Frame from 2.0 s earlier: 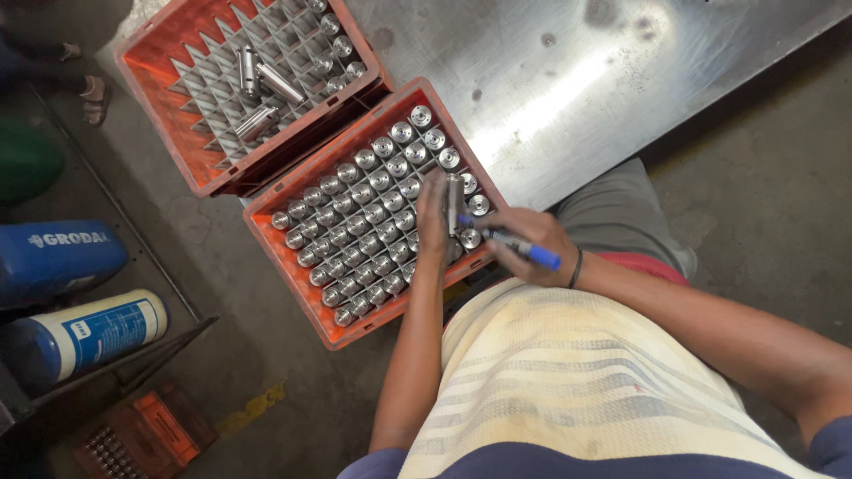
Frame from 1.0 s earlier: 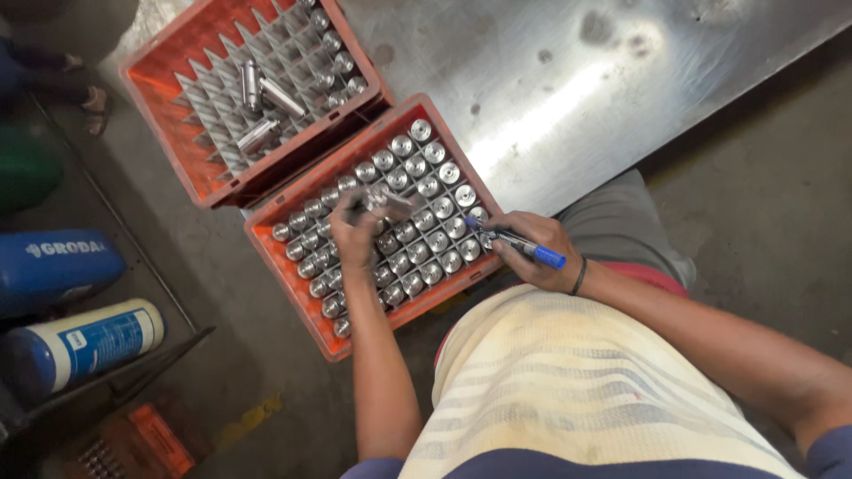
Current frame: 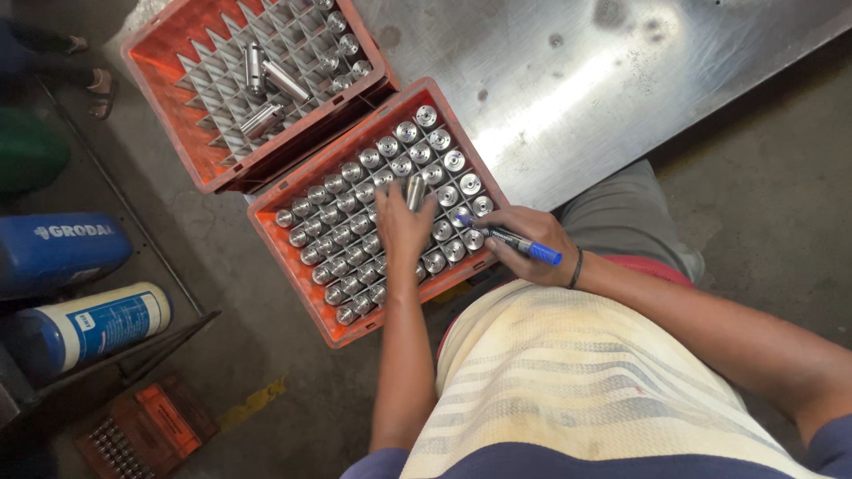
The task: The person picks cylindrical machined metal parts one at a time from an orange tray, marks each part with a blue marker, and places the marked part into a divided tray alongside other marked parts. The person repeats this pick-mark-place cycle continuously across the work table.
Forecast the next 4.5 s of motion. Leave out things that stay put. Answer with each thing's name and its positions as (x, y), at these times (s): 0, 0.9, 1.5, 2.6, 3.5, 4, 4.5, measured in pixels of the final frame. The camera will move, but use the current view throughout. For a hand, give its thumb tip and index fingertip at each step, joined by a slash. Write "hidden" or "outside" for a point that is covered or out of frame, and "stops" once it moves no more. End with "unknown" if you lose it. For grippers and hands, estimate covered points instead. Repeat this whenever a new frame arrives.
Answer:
machined metal cylinder: (402, 165) (445, 206) (431, 204) hidden (401, 164) stops
machined metal cylinder: (421, 153) (421, 153) (421, 153) (414, 156) (450, 205) (419, 164) hidden
machined metal cylinder: (439, 138) (439, 138) (439, 138) (439, 138) (439, 138) (439, 138) (419, 147)
left hand: (429, 193)/(411, 185) (420, 183)/(444, 181) (418, 180)/(423, 181) (432, 161)/(400, 149) (443, 180)/(443, 171) (434, 166)/(406, 146) (422, 143)/(411, 139)
right hand: (489, 243)/(478, 224) (478, 252)/(466, 235) (481, 249)/(471, 232) (496, 236)/(488, 218) (489, 245)/(481, 228) (495, 234)/(487, 216) (499, 231)/(493, 213)

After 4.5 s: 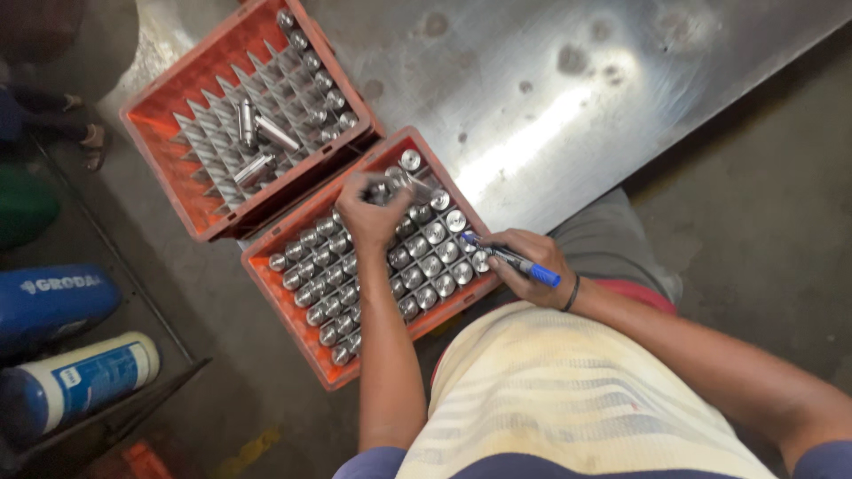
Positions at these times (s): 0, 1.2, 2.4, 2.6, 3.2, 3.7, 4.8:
blue permanent marker: (514, 261) (510, 254) (498, 267) (497, 265) (504, 253) (485, 262) (496, 253)
machined metal cylinder: (406, 185) (417, 183) (425, 178) stops
machined metal cylinder: (410, 160) (410, 160) (442, 227) (433, 215) (411, 158) stops
machined metal cylinder: (392, 172) (392, 172) (392, 172) (392, 172) (391, 172) (432, 228) (393, 173)
left hand: (409, 181)/(398, 177) (425, 183)/(406, 175) (440, 204)/(441, 201) (425, 192)/(432, 192) (398, 180)/(376, 176) (410, 202)/(436, 203) (389, 191)/(361, 185)
right hand: (488, 262)/(480, 244) (488, 254)/(484, 237) (479, 264)/(470, 249) (478, 263)/(469, 247) (484, 253)/(477, 236) (465, 267)/(455, 249) (477, 255)/(470, 237)

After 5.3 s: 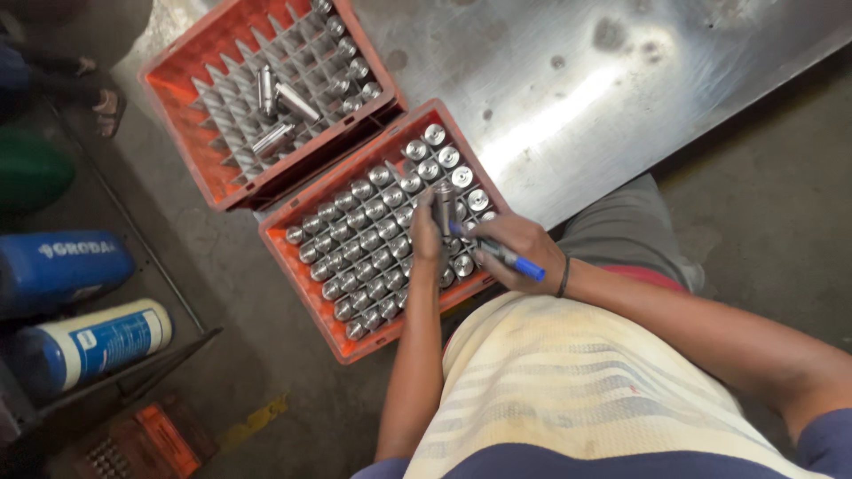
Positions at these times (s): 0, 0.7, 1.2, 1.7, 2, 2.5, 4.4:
blue permanent marker: (498, 251) (510, 240) (535, 242) (539, 248) (552, 262) (530, 256) outside
machined metal cylinder: (445, 210) (399, 173) (396, 166) (403, 160) (398, 168) stops
left hand: (426, 185)/(452, 183) (411, 171)/(388, 163) (417, 190)/(386, 159) (415, 151)/(388, 142) (412, 205)/(403, 172) (375, 204)/(392, 179) (417, 208)/(396, 214)
right hand: (481, 257)/(471, 237) (490, 244)/(481, 226) (513, 237)/(507, 221) (517, 246)/(511, 232) (530, 257)/(526, 243) (511, 258)/(503, 244) outside

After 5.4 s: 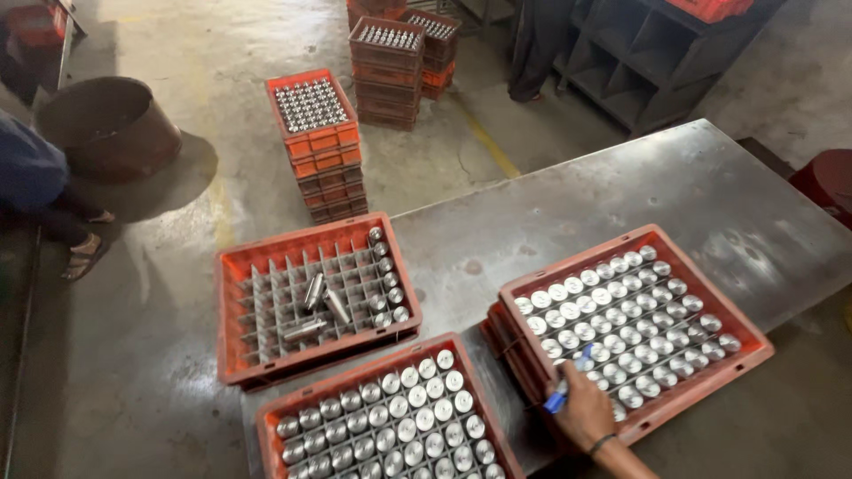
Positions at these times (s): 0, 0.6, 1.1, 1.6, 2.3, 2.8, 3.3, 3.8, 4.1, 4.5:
blue permanent marker: (568, 381) (539, 403) (526, 437) outside (612, 466) (559, 440) (529, 446) outside outside (500, 475)
orange tray full of metal cylinders: (632, 330) (606, 362) (597, 354) (594, 375) (445, 441) (379, 456) (370, 461) (389, 457) stops
left hand: (336, 457)/(307, 463) outside (484, 403)/(474, 399) (515, 428)/(480, 396) (340, 467)/(330, 425) outside/(286, 437) (283, 474)/(279, 431) outside outside outside
right hand: (552, 382)/(564, 374) (523, 409)/(530, 396) (510, 445)/(520, 428) (574, 476)/(579, 466) (591, 452)/(610, 441) (532, 430)/(548, 416) (501, 448)/(510, 421) outside/(462, 465) outside/(456, 466) (477, 466)/(478, 444)

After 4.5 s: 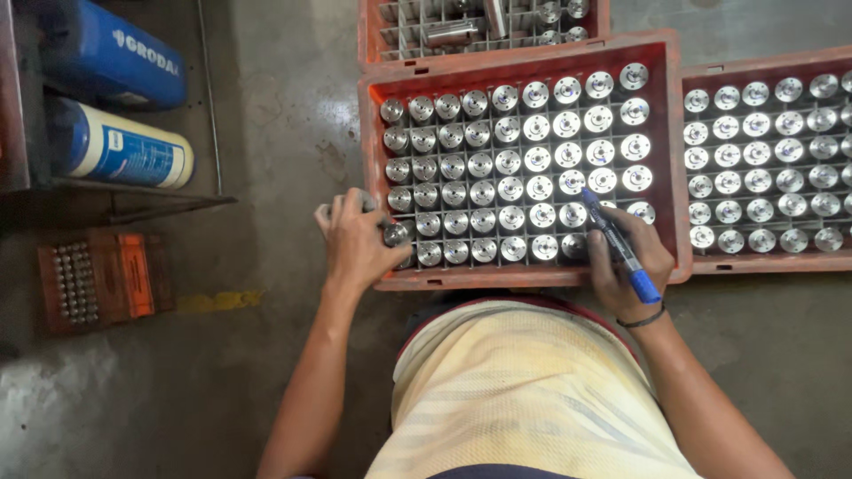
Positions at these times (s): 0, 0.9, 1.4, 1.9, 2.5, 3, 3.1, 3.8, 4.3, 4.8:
blue permanent marker: (619, 246) (509, 306) (529, 288) (536, 285) (539, 303) (509, 319) (520, 316) (552, 298) (516, 316) (518, 320)
machined metal cylinder: (395, 236) (429, 241) (390, 236) (394, 243) (400, 255) stops
machined metal cylinder: hidden (395, 199) (395, 199) (395, 199) (392, 216) (435, 234) (435, 235) (416, 229) (398, 225) (398, 225)
machined metal cylinder: hidden hidden (421, 258) (421, 258) (421, 258) (422, 244) (422, 241) (422, 223) (453, 224) (447, 232)
left hand: (402, 244)/(381, 227) (422, 223)/(426, 208) (403, 249)/(384, 221) (388, 255)/(378, 223) (377, 209)/(394, 192) (431, 208)/(444, 198) (436, 216)/(442, 199) (446, 233)/(424, 206) (429, 196)/(463, 199) (443, 205)/(440, 205)
right hand: (596, 231)/(608, 213) (474, 306)/(466, 283) (500, 278)/(495, 253) (510, 275)/(505, 250) (502, 290)/(500, 263) (480, 310)/(476, 285) (485, 303)/(482, 278) (523, 285)/(522, 260) (484, 307)/(483, 285) (494, 306)/(493, 280)

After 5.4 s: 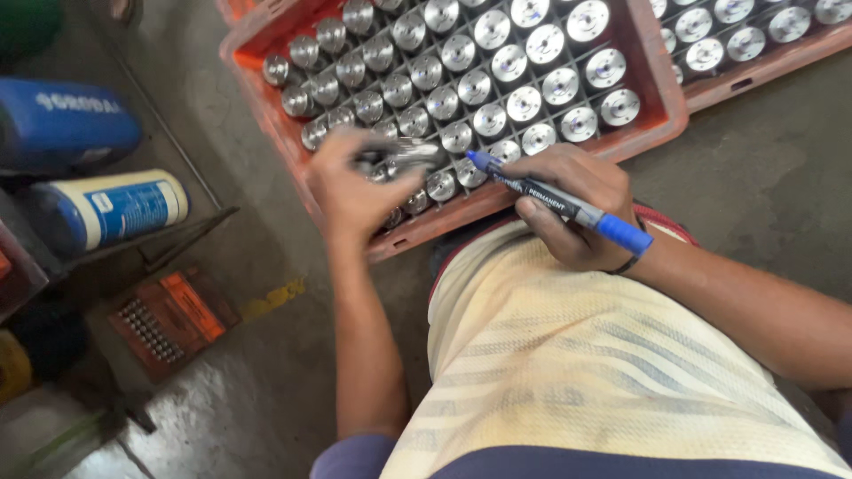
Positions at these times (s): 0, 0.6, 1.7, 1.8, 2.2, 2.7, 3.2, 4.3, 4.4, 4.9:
blue permanent marker: (560, 202) (533, 237) (548, 224) (552, 212) (565, 213) (603, 182) (573, 202) (626, 184) (623, 194) (580, 212)
machined metal cylinder: (401, 192) (388, 213) stops
machined metal cylinder: (403, 156) (440, 155) hidden hidden hidden hidden hidden hidden hidden hidden
machined metal cylinder: hidden hidden (445, 129) (458, 137) (462, 143) hidden hidden hidden hidden hidden
machined metal cylinder: hidden hidden hidden hidden hidden (453, 140) (472, 128) hidden hidden hidden
machined metal cylinder: hidden hidden hidden hidden hidden hidden hidden (492, 104) (480, 104) (489, 126)
left hand: (427, 154)/(397, 131) (435, 128)/(439, 113) (407, 108)/(441, 95) (425, 105)/(459, 100) (453, 120)/(457, 106) (486, 136)/(447, 115) (444, 97)/(477, 93) (505, 122)/(471, 95) (492, 107)/(473, 77) (477, 88)/(491, 80)
right hand: (521, 197)/(512, 169) (501, 233)/(490, 208) (517, 215)/(507, 187) (513, 217)/(504, 188) (521, 217)/(512, 190) (569, 172)/(564, 145) (538, 202)/(534, 176) (587, 173)/(583, 145) (575, 186)/(573, 154) (544, 212)/(538, 184)

